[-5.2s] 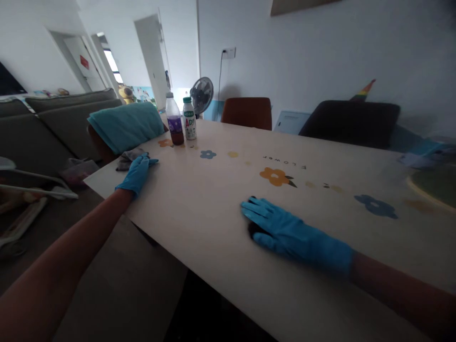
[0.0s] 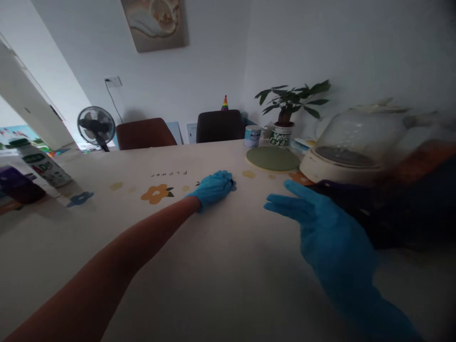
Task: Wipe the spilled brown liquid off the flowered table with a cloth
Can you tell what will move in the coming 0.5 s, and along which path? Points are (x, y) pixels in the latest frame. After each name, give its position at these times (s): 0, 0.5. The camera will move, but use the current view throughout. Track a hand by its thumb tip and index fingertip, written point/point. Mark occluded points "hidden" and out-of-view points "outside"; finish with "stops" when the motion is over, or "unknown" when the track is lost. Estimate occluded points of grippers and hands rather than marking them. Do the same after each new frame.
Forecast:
small black cloth: (232, 182) (204, 166)
left hand: (229, 183)/(229, 181) (203, 165)/(202, 164)

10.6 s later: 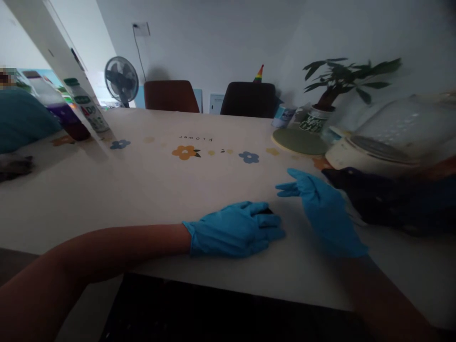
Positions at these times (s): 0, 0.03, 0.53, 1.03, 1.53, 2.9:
small black cloth: (266, 212) (262, 205) (204, 140) (215, 144) (274, 211) (178, 191)
left hand: (267, 241)/(281, 234) (262, 233)/(275, 226) (208, 146)/(207, 145) (222, 149)/(223, 148) (263, 214)/(292, 198) (173, 195)/(188, 193)
right hand: (296, 178)/(285, 171) (296, 178)/(285, 171) (297, 178)/(285, 171) (293, 175)/(281, 170) (311, 169)/(299, 165) (302, 171)/(291, 168)

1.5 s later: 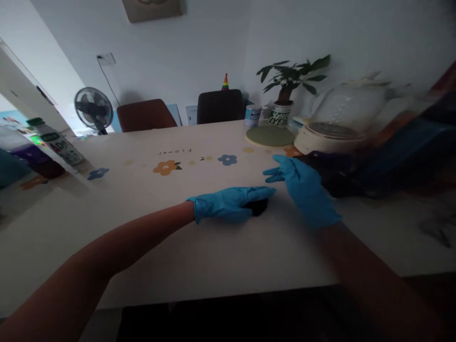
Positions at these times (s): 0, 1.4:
small black cloth: (257, 205) (162, 208)
left hand: (248, 211)/(270, 189) (157, 213)/(174, 207)

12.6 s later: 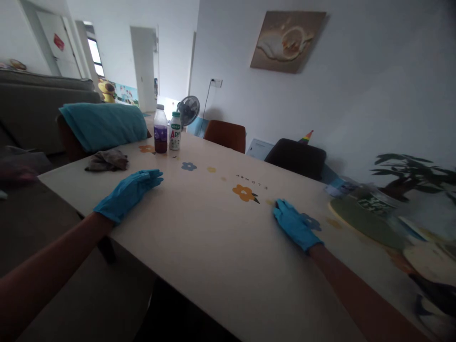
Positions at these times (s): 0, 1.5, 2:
small black cloth: hidden (258, 205) (291, 221)

